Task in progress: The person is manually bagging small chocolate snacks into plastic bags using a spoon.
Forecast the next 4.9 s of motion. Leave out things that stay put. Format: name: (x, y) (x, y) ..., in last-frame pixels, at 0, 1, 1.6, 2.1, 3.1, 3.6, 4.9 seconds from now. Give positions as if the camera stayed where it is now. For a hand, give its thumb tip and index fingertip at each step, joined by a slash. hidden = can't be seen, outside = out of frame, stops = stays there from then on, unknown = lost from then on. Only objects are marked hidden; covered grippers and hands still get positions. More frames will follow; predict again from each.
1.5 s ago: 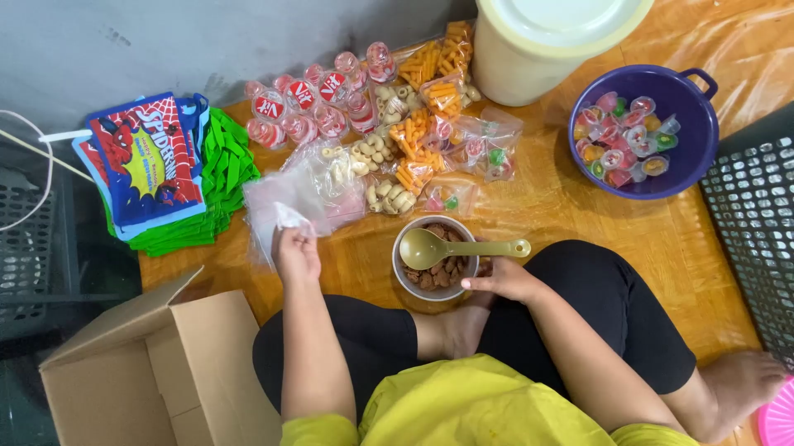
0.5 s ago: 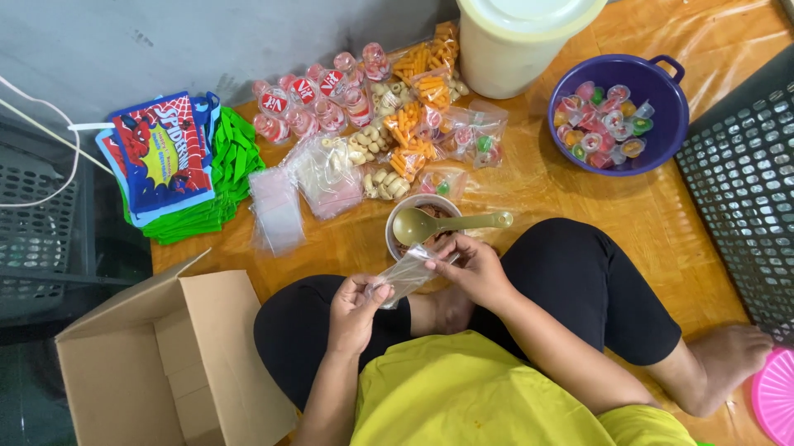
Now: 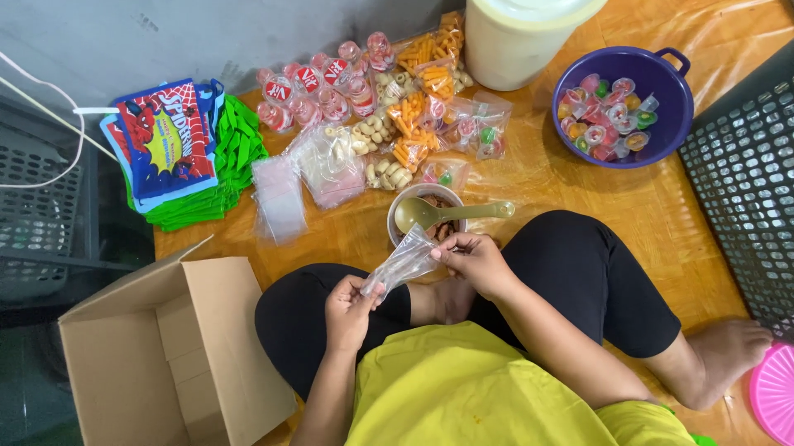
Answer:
olive green plastic spoon: (448, 213) (448, 213) (448, 213) (448, 213) (446, 222) (470, 214) (465, 229)
small clear zip bag: (402, 264) (401, 249) (402, 263) (397, 292) (373, 264) stops
left hand: (380, 286)/(373, 290) (383, 281)/(370, 249) (372, 286)/(345, 244) (357, 297)/(364, 256) (385, 251)/(367, 232) (382, 250)/(367, 234) (388, 254)/(373, 236)
right hand: (433, 253)/(438, 254) (435, 240)/(435, 239) (435, 258)/(432, 254) (429, 286)/(424, 279) (478, 238)/(493, 204) (520, 209)/(504, 206) (488, 214)/(493, 205)

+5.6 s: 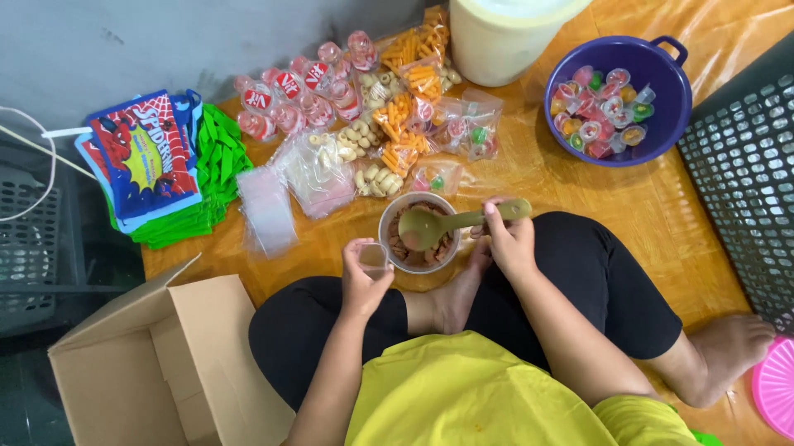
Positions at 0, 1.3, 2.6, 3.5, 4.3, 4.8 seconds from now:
right hand: (486, 207)/(485, 203) (463, 240)/(460, 234) (498, 200)/(489, 200) (461, 226)/(460, 221) (489, 213)/(485, 213) (460, 223)/(462, 219)

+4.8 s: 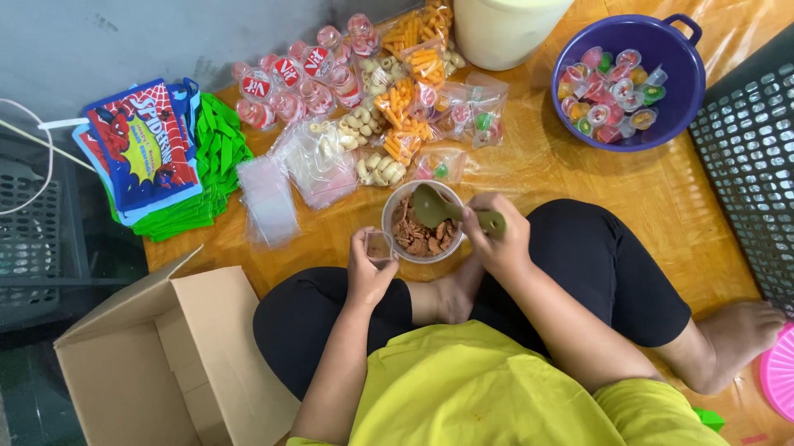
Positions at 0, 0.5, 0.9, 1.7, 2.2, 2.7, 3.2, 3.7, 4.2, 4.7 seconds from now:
small clear zip bag: (380, 249) (380, 250) (378, 249) (358, 249) (357, 250) (388, 260) (393, 254) (395, 255) (401, 255) (409, 256)
left hand: (396, 262)/(373, 231) (397, 262)/(374, 232) (396, 261)/(373, 231) (379, 258)/(357, 223) (322, 242)/(340, 224) (394, 269)/(390, 232) (414, 280)/(402, 248) (412, 274)/(405, 262) stops
right hand: (463, 211)/(465, 206) (456, 211)/(459, 209) (472, 197)/(470, 193) (475, 198)/(474, 199) (465, 198)/(479, 204) (422, 272)/(413, 251) (416, 275)/(414, 262) (418, 275)/(416, 250) (412, 282)/(410, 246) (416, 262)/(419, 246)

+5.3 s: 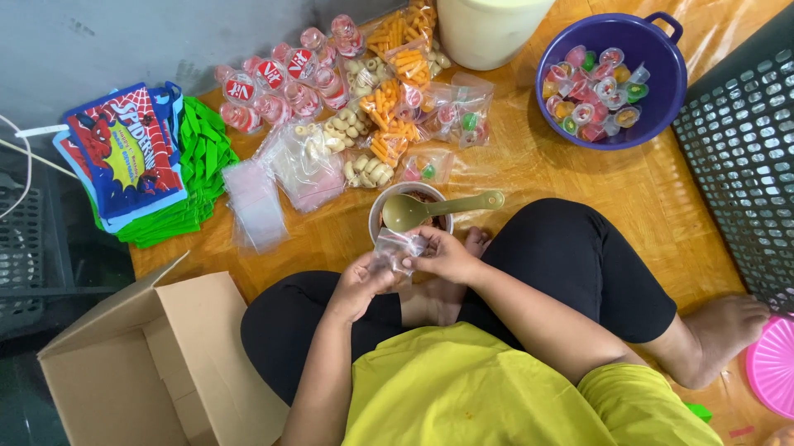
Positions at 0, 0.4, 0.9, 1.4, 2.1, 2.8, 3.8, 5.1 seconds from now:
left hand: (395, 274)/(391, 253) (404, 289)/(398, 256) (398, 286)/(397, 252) (405, 286)/(399, 255) (398, 274)/(394, 255) stops
right hand: (404, 266)/(402, 239) (404, 257)/(401, 231) (414, 242)/(411, 229) (408, 244)/(408, 228) (411, 249)/(414, 228) (412, 241)/(417, 219) (410, 246)/(416, 205) (409, 258)/(410, 227)

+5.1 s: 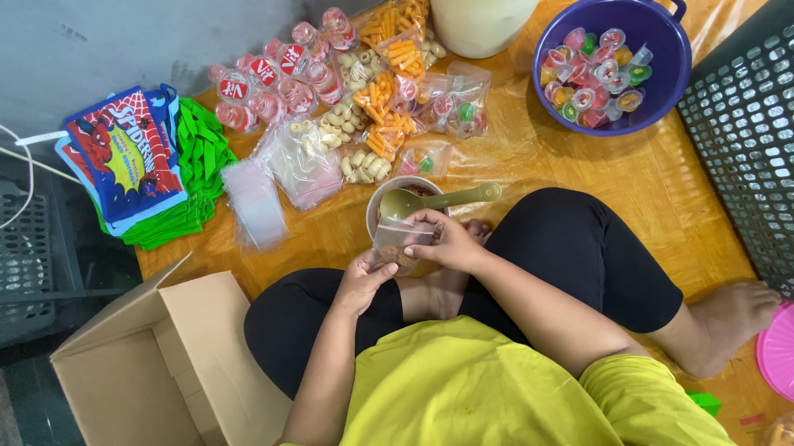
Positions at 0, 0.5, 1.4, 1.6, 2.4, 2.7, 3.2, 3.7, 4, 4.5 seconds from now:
small clear zip bag: (401, 244) (395, 245) (395, 248) (393, 244) (397, 251) (399, 252) (401, 255) (395, 258) (385, 256) (405, 162)
left hand: (397, 265)/(395, 255) (400, 272)/(394, 257) (394, 258)/(394, 253) (392, 256)/(394, 248) (389, 254)/(389, 247) (393, 255)/(395, 248) (400, 256)/(402, 251) (374, 256)/(391, 250) (353, 256)/(373, 247) (321, 248)/(324, 231)
right hand: (407, 253)/(407, 222) (403, 267)/(399, 231) (408, 242)/(406, 233) (411, 237)/(408, 227) (406, 253)/(404, 242) (407, 254)/(408, 247) (405, 258)/(408, 254) (411, 248)/(396, 249) (409, 277)/(392, 238) (396, 185)/(404, 169)

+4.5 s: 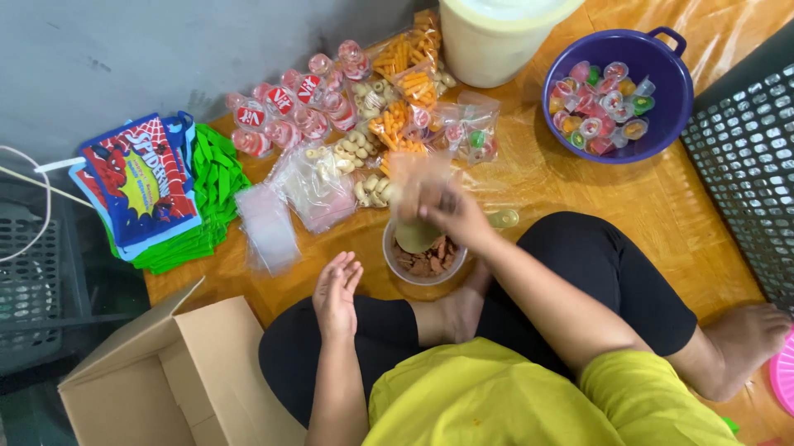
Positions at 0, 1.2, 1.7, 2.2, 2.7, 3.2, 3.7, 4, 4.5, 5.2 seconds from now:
olive green plastic spoon: (449, 228) (449, 228) (449, 228) (449, 228) (449, 228) (449, 228) (449, 228) (449, 228) (451, 224) (431, 247)
small clear zip bag: (419, 186) (400, 132) stops
small clear zip bag: hidden (254, 242) (326, 237) (420, 269) (420, 278) (416, 267) (415, 307) (428, 311) (375, 284) (373, 281)
left hand: (339, 272)/(342, 254) (261, 257)/(251, 263) (314, 249)/(312, 233) (402, 277)/(401, 287) (402, 292)/(399, 272) (385, 284)/(384, 273) (412, 335)/(397, 271) (440, 345)/(434, 287) (390, 276)/(375, 257) (385, 272)/(363, 247)
right hand: (415, 210)/(422, 194) (422, 302)/(405, 290) (441, 262)/(415, 241) (438, 249)/(437, 238) (443, 265)/(444, 261) (446, 260)/(442, 254) (438, 316)/(429, 314) (437, 346)/(412, 328) (488, 219)/(517, 177) (442, 269)/(435, 261)

